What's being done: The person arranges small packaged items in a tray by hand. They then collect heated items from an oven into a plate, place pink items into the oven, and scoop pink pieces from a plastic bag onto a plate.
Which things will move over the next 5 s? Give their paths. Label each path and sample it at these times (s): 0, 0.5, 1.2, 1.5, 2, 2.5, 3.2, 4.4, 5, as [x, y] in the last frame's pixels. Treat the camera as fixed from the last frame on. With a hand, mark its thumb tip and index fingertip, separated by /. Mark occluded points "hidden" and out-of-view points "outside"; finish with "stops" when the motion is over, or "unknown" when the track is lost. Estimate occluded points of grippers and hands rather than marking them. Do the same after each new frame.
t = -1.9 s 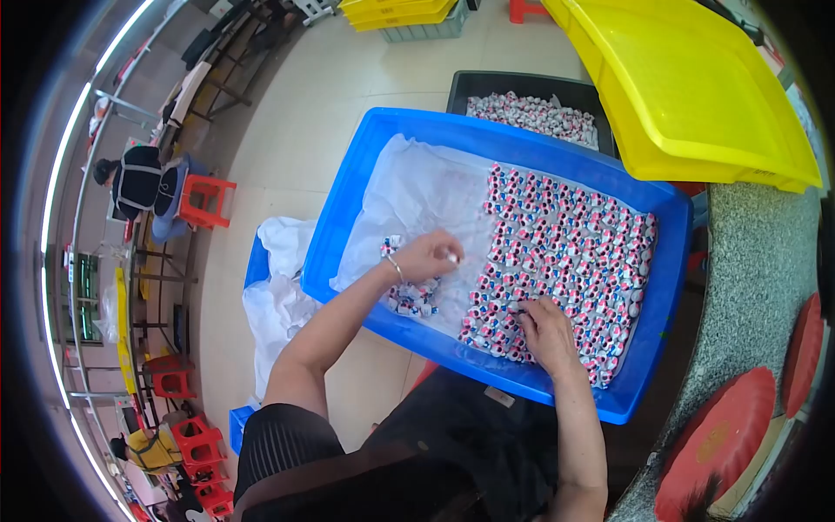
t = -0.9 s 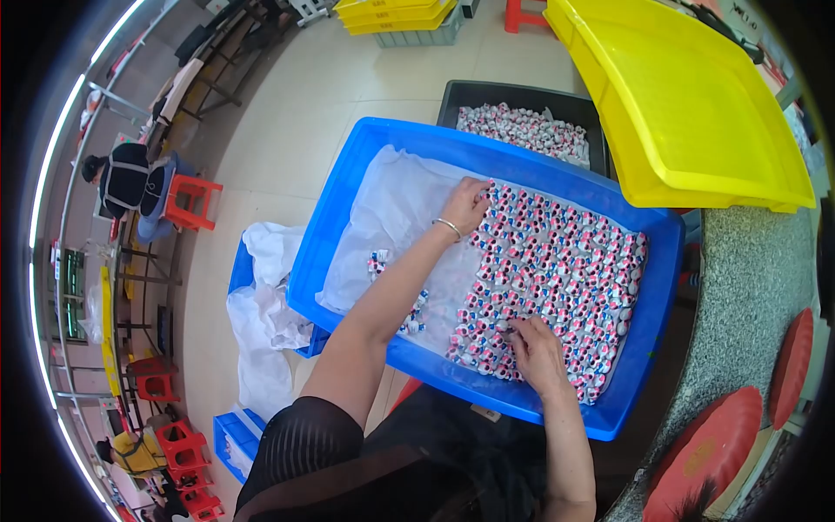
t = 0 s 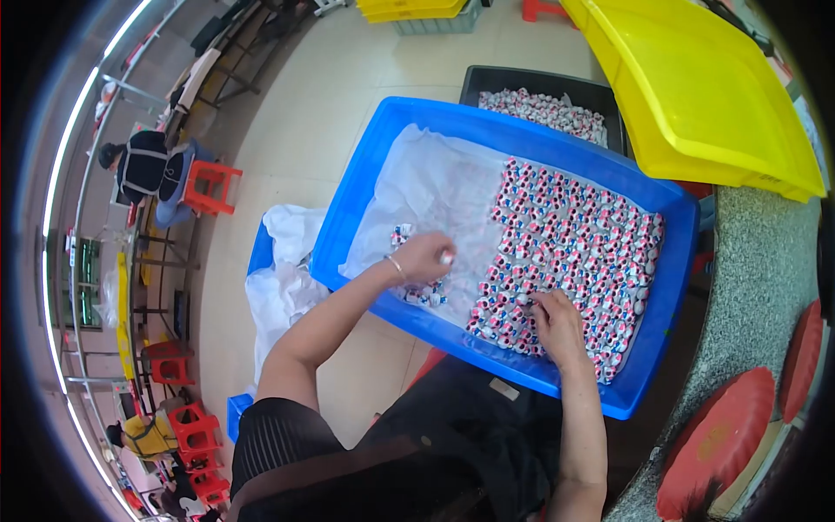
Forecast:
small white, pink and blue toy figure: [446, 258] [488, 221] [492, 227] hidden hidden hidden hidden hidden hidden
small white, pink and blue toy figure: hidden hidden [436, 261] [486, 242] hidden hidden hidden hidden hidden
small white, pink and blue toy figure: hidden hidden hidden hidden [437, 272] [476, 257] hidden hidden hidden
left hand: [446, 271]/[446, 259] [485, 235]/[493, 220] [425, 264]/[437, 256] [481, 250]/[489, 239] [436, 282]/[434, 270] [476, 262]/[468, 249] [439, 274]/[444, 260] [450, 276]/[443, 266] [435, 296]/[445, 288]

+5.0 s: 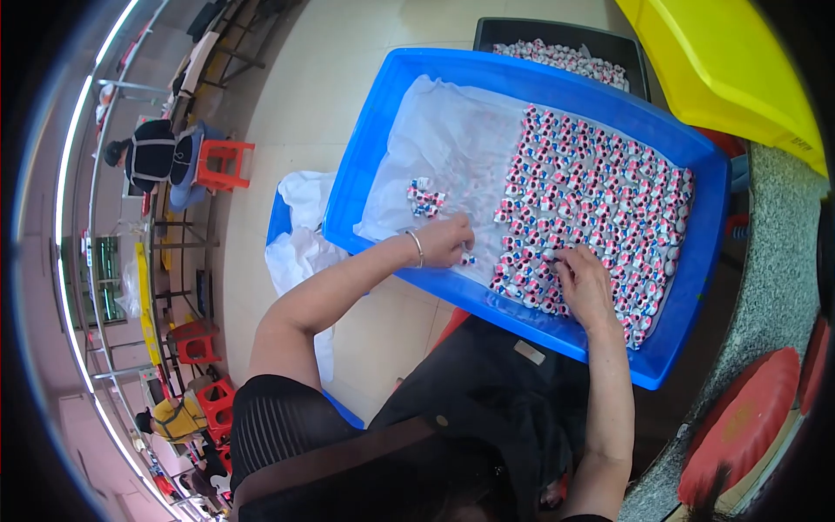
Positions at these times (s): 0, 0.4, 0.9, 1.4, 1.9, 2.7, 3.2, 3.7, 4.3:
small white, pink and blue toy figure: hidden [469, 229] [490, 224] [494, 232] [494, 232] hidden hidden hidden hidden
small white, pink and blue toy figure: [420, 185] [420, 185] [420, 185] [441, 209] [464, 234] [493, 250] [493, 250] hidden hidden
left hand: [456, 252]/[467, 243] [461, 263]/[465, 249] [491, 234]/[486, 219] [421, 188]/[428, 178] [463, 243]/[475, 232] [456, 236]/[461, 226] [455, 236]/[466, 223] [491, 266]/[481, 258] [493, 268]/[478, 253]
right hand: [564, 266]/[561, 256] [566, 266]/[562, 256] [565, 266]/[563, 258] [563, 266]/[561, 255] [562, 266]/[561, 256] [563, 265]/[559, 255] [565, 265]/[563, 257] [561, 267]/[559, 258] [542, 272]/[539, 262]

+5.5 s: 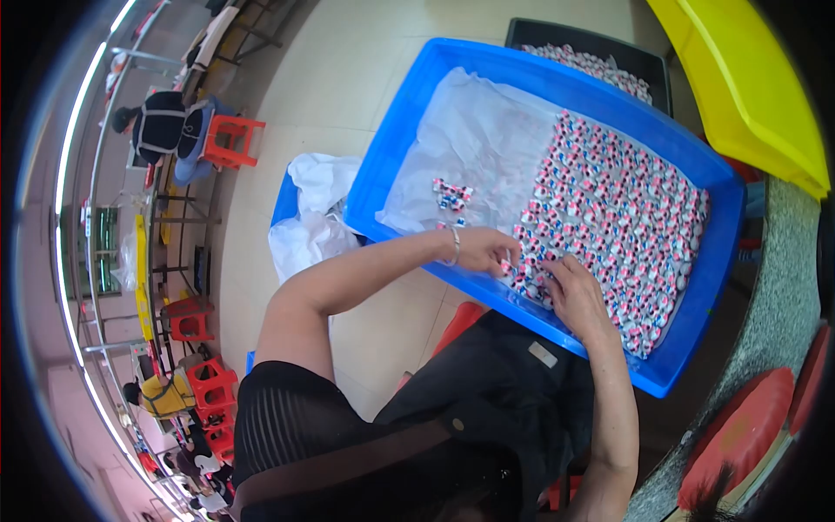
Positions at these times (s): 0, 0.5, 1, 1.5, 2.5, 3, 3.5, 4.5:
small white, pink and blue toy figure: hidden hidden [470, 189] [466, 158] [538, 108] [547, 111] stops
small white, pink and blue toy figure: hidden hidden hidden hidden hidden [464, 189] [498, 154] [543, 122]
left hand: [498, 276]/[511, 266] [501, 271]/[512, 272] [464, 194]/[469, 187] [470, 168]/[471, 158] [543, 114]/[538, 103] [458, 193]/[461, 185] [496, 163]/[506, 153] [456, 206]/[460, 197]

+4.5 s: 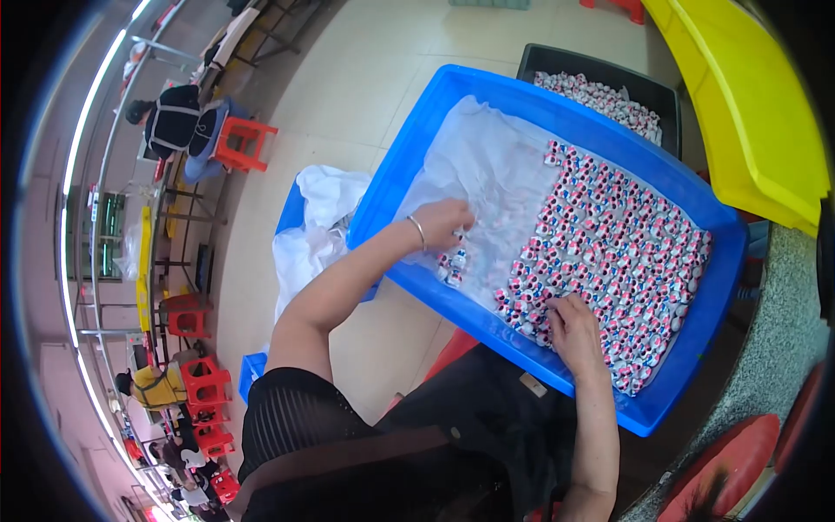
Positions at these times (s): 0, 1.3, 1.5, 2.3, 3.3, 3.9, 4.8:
small white, pink and blue toy figure: [461, 232] [549, 171] [547, 171] [547, 171] [547, 171] hidden hidden
small white, pink and blue toy figure: hidden hidden hidden [525, 195] [540, 182] hidden hidden
small white, pink and blue toy figure: hidden hidden hidden hidden [448, 217] [534, 193] [537, 196]
left hand: [457, 238]/[462, 229] [546, 180]/[552, 168] [525, 164]/[527, 153] [522, 200]/[522, 189] [450, 229]/[449, 213] [538, 204]/[541, 190] [502, 233]/[500, 227]

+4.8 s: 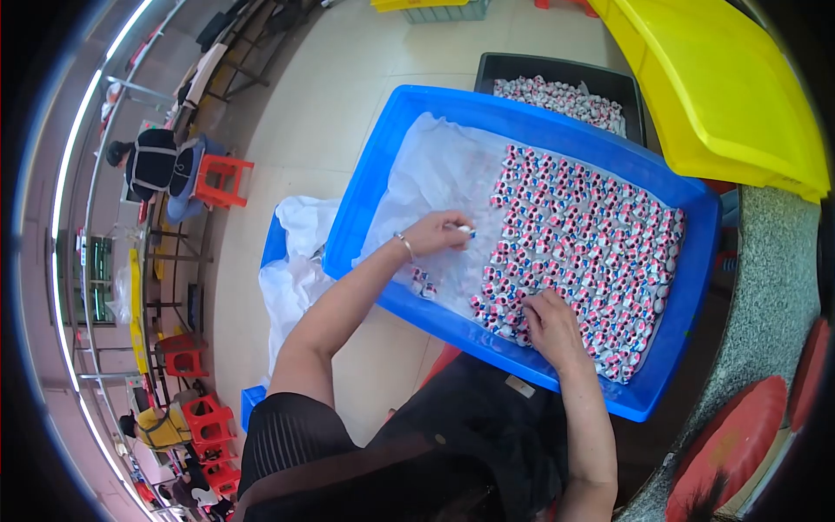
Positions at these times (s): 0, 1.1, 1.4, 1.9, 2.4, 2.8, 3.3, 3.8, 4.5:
small white, pink and blue toy figure: [466, 231] [490, 213] hidden hidden hidden hidden hidden hidden hidden
small white, pink and blue toy figure: hidden [423, 272] [464, 239] hidden hidden hidden hidden hidden hidden
small white, pink and blue toy figure: hidden hidden [430, 288] [430, 288] [427, 288] [454, 251] hidden hidden hidden
left hand: [467, 241]/[466, 235] [415, 275]/[417, 268] [465, 250]/[466, 238] [440, 252]/[437, 243] [417, 293]/[419, 285] [449, 264]/[452, 251] [447, 265]/[443, 254] [415, 282]/[422, 267] outside
right hand: [530, 310]/[528, 302] [530, 310]/[527, 302] [529, 311]/[528, 303] [529, 310]/[528, 303] [529, 310]/[527, 303] [529, 311]/[527, 304] [536, 307]/[536, 299] [541, 427]/[546, 421] outside

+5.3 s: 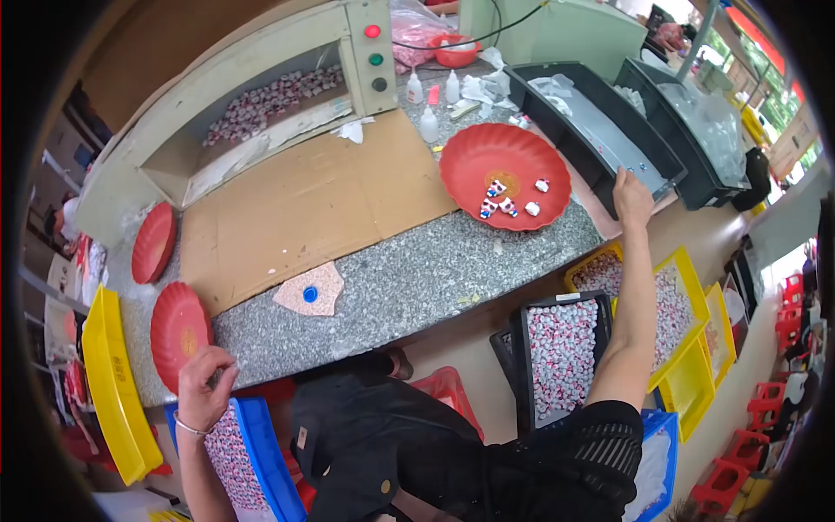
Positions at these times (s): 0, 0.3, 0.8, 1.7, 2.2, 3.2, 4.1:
left hand: [231, 373]/[228, 367] [210, 349]/[209, 342] [356, 321]/[358, 316] [442, 265]/[433, 267] [441, 281]/[431, 287] [412, 277]/[405, 289] [409, 277]/[401, 283]
right hand: [622, 169]/[625, 180] [629, 168]/[627, 180] [651, 179]/[641, 179] [665, 195]/[654, 191] [652, 191]/[649, 193] [631, 183]/[632, 185] [630, 189]/[631, 189]

